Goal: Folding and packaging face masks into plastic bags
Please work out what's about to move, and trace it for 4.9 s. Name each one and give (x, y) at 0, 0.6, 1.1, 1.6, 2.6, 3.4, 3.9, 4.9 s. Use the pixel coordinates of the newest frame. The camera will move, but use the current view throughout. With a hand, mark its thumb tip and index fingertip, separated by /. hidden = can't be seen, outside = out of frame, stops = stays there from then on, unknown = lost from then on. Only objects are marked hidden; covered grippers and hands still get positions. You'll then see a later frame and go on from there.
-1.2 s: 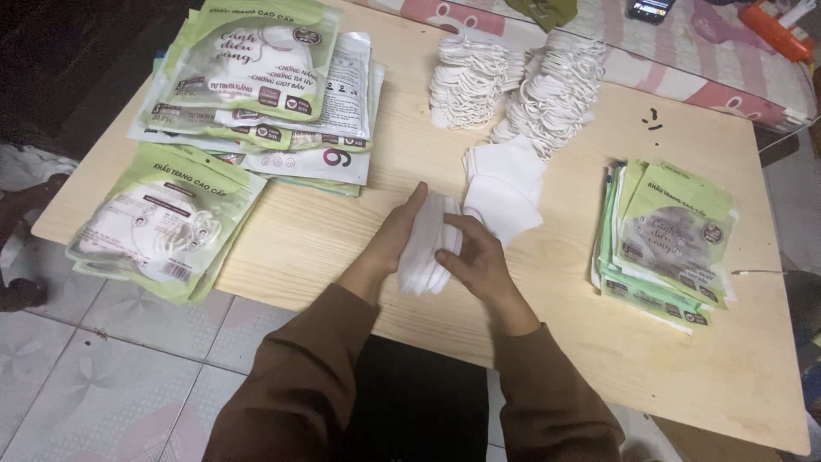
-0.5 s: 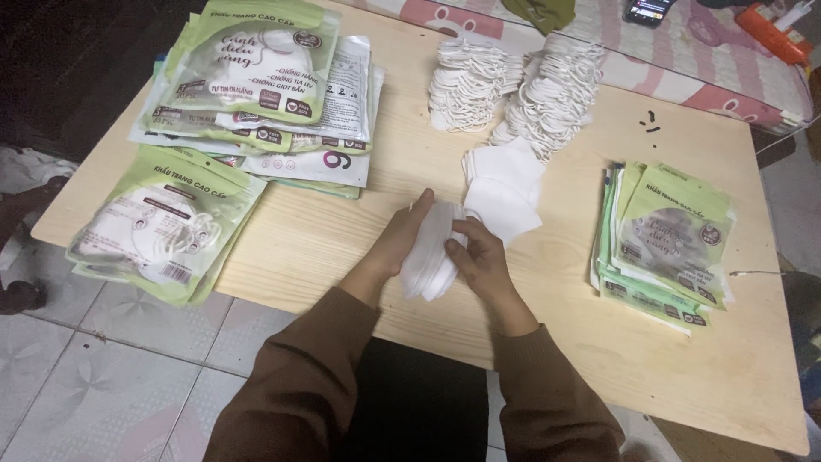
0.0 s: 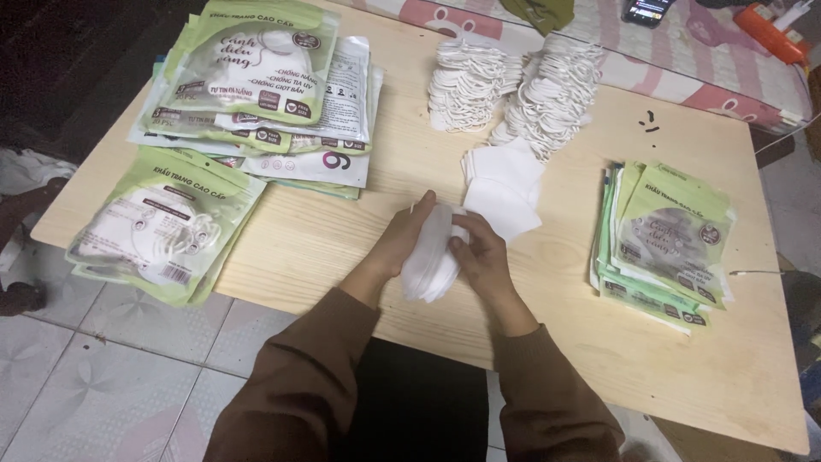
stack of white face masks: (432, 253) (433, 252) (434, 253) (433, 253) (434, 252) (433, 252) (456, 214) (453, 224)
left hand: (431, 192)/(439, 214) (433, 189)/(446, 213) (431, 192)/(443, 215) (431, 190)/(444, 215) (435, 190)/(444, 213) (435, 190)/(447, 216) (420, 186)/(395, 174) (439, 233)/(434, 200)
right hand: (449, 237)/(448, 215) (453, 239)/(464, 196) (448, 237)/(451, 210) (442, 245)/(448, 216) (437, 248)/(447, 219) (447, 240)/(456, 206) (481, 220)/(497, 200) (457, 242)/(462, 214)

